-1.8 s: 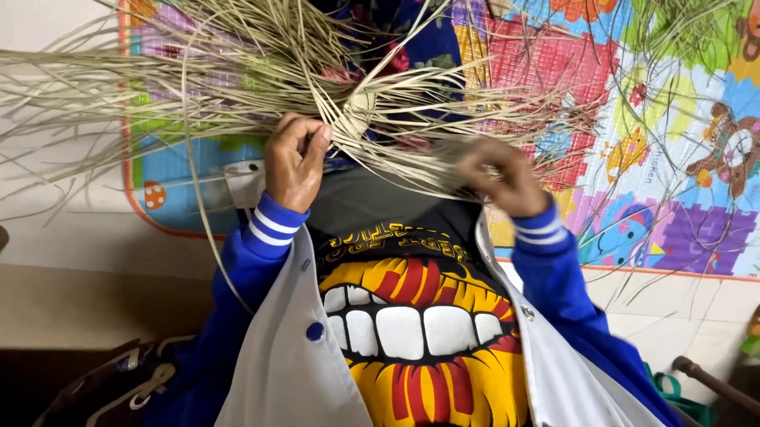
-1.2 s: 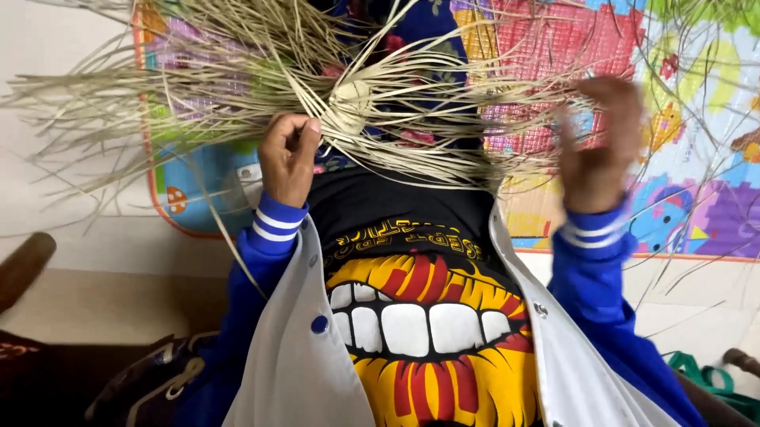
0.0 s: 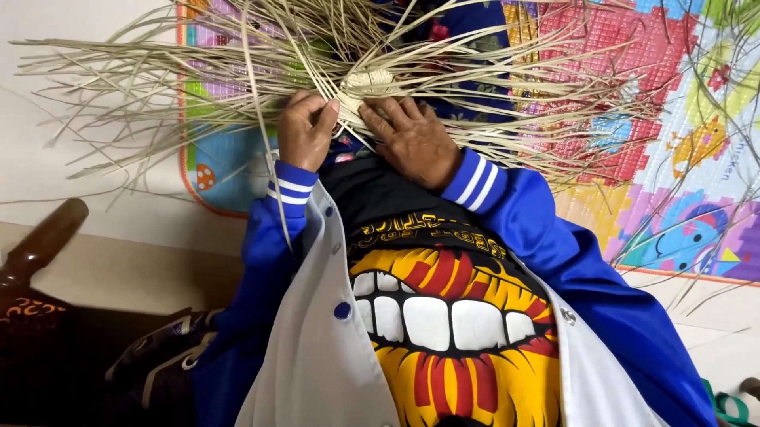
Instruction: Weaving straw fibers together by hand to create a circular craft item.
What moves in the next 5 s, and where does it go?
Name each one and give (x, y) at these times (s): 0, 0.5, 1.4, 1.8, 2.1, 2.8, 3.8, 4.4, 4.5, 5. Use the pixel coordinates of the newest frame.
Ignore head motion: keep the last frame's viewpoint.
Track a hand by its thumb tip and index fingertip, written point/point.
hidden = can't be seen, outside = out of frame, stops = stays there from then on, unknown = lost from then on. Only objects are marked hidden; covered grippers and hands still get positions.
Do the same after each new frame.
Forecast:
woven straw piece with long loose fibers: (366, 93) (367, 99) (360, 100) (366, 102) (388, 103) (375, 103) (367, 105) (374, 110) stops
left hand: (337, 105)/(331, 119) (337, 96)/(336, 135) (355, 109)/(347, 113) (372, 102)/(361, 102) (372, 104)/(367, 89) (327, 147)/(346, 150) (336, 126)/(330, 129) (342, 128)/(348, 126) (342, 127)/(348, 127) (353, 123)/(352, 128)
right hand: (380, 148)/(360, 108) (424, 152)/(419, 142) (357, 101)/(346, 93) (357, 113)/(367, 105) (268, 245)/(262, 236) (364, 101)/(348, 93) (356, 116)/(347, 111) (357, 137)/(359, 137) (357, 140)/(359, 139) (372, 134)/(376, 127)

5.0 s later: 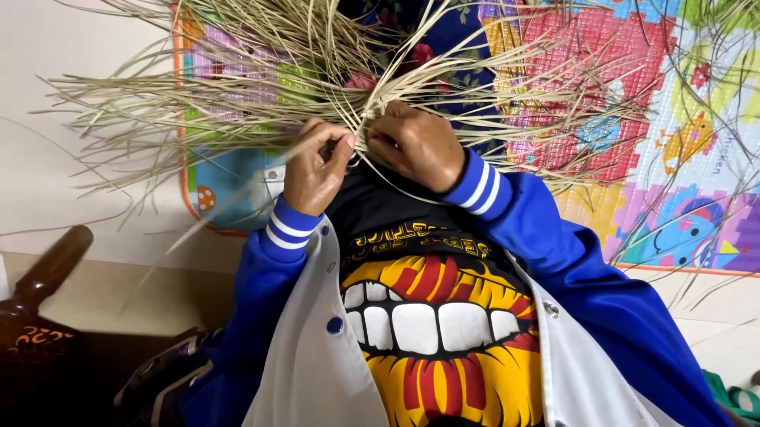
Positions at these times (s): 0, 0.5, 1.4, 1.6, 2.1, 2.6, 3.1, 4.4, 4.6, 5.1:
woven straw piece with long loose fibers: (376, 121) (383, 108) (375, 117) (376, 118) (378, 121) (387, 112) (374, 123) (377, 124) (370, 139) (374, 132)
left hand: (351, 136)/(351, 141) (352, 131)/(350, 137) (351, 129)/(349, 124) (352, 132)/(354, 128) (352, 135)/(355, 136) (361, 128)/(362, 130) (365, 135)/(362, 135) (359, 128)/(357, 125) (354, 143)/(363, 134) (359, 139)/(361, 144)
right hand: (370, 145)/(374, 138) (361, 135)/(363, 139) (357, 127)/(365, 113) (352, 131)/(357, 122) (363, 150)/(368, 141) (375, 141)/(391, 130) (422, 106)/(420, 90) (355, 147)/(363, 134) (346, 162)/(355, 152) (373, 159)/(384, 147)

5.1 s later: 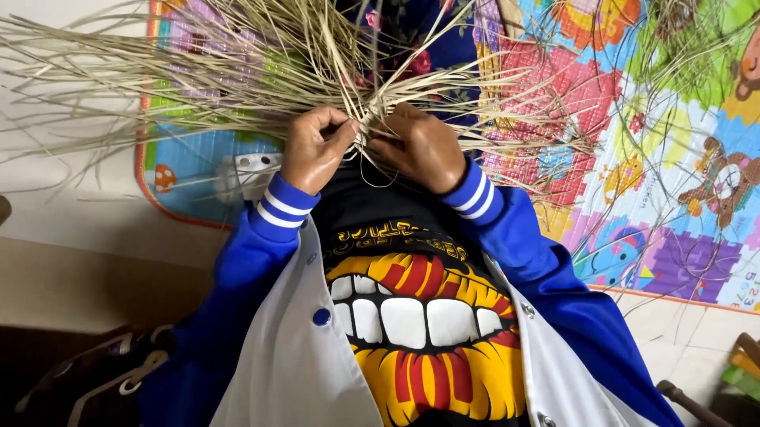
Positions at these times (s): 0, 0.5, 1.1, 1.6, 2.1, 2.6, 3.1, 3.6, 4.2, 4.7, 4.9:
woven straw piece with long loose fibers: (373, 119) (381, 122) (374, 117) (377, 119) (380, 119) (383, 119) (383, 117) (377, 118) (379, 120) (386, 117) (390, 119)
left hand: (356, 124)/(356, 129) (355, 123)/(349, 126) (349, 119)/(345, 117) (352, 123)/(353, 117) (355, 109)/(351, 121) (366, 117)/(354, 124) (355, 112)/(352, 109) (359, 108)/(352, 112) (361, 114)/(347, 129) (361, 119)/(360, 115) (363, 115)/(359, 101)
right hand: (371, 145)/(382, 134) (365, 116)/(364, 114) (364, 123)/(363, 105) (366, 124)/(369, 112) (382, 126)/(387, 123) (376, 132)/(391, 133) (389, 92)/(398, 75) (372, 127)/(387, 124) (380, 130)/(398, 123) (382, 109)/(393, 107) (404, 98)/(419, 89)

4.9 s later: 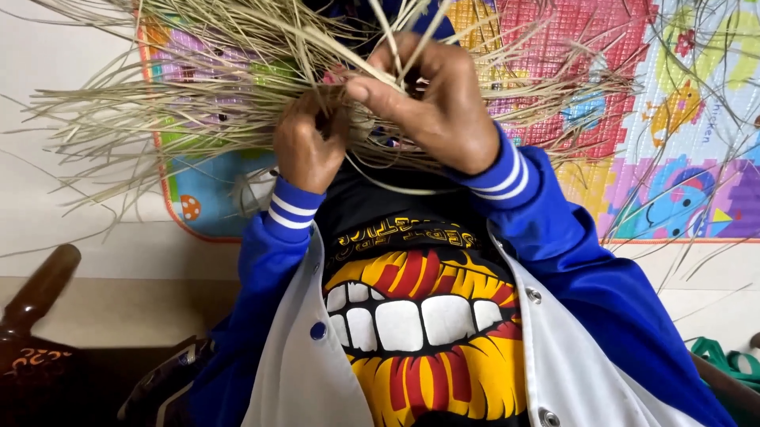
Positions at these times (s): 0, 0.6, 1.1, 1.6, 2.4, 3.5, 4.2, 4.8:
woven straw piece with long loose fibers: (357, 116) (354, 114) (352, 117) (355, 119) (347, 114) (362, 109) (346, 118) (337, 119)
left hand: (340, 114)/(333, 101) (334, 105)/(330, 142) (331, 107)/(321, 114) (331, 104)/(314, 118) (207, 130)/(232, 133) (332, 107)/(338, 128) (308, 134)/(313, 145) (301, 131)/(312, 152)
right hand: (350, 96)/(365, 83) (363, 128)/(365, 118) (555, 85)/(613, 34) (358, 170)/(370, 120) (378, 145)/(372, 132) (357, 146)/(370, 141) (525, 141)/(530, 139) (377, 132)/(353, 110)

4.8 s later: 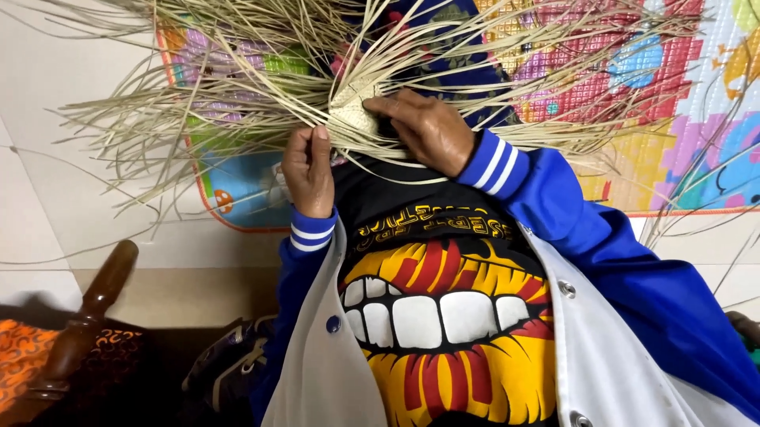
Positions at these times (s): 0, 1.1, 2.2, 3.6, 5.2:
woven straw piece with long loose fibers: (354, 111) (361, 109) (369, 109) (333, 147) (348, 138)
left hand: (318, 127)/(331, 146) (329, 128)/(340, 142) (338, 128)/(348, 141) (301, 146)/(301, 145) (240, 17)/outside
right hand: (397, 121)/(369, 100) (388, 118)/(359, 106) (378, 126)/(353, 107) (342, 155)/(327, 141) (367, 169)/(353, 162)

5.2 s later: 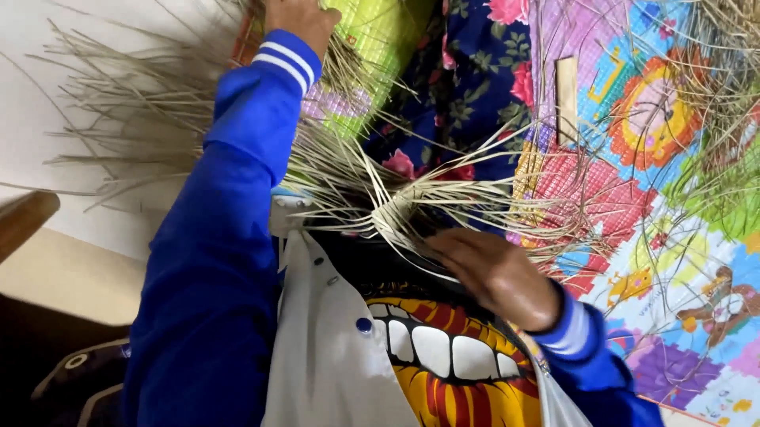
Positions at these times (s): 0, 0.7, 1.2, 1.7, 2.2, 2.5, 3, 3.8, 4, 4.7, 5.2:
single thin straw strand: hidden hidden hidden hidden (315, 56) (304, 59) (379, 46) hidden hidden (456, 199) (506, 138)
left hand: (310, 18)/(329, 2) (299, 60)/(314, 63) (336, 58)/(346, 64) (306, 86)/(311, 90) (323, 59)/(315, 56) (313, 58)/(310, 61) (374, 56)/(374, 54) (523, 71)/(511, 81) outside (463, 167)/(461, 181) (482, 146)/(473, 137)
right hand: (449, 259)/(434, 245) (417, 75)/(408, 70) (410, 78)/(411, 72) (417, 84)/(412, 59) (414, 84)/(409, 62) (416, 86)/(410, 67) (408, 46)/(400, 58) unknown

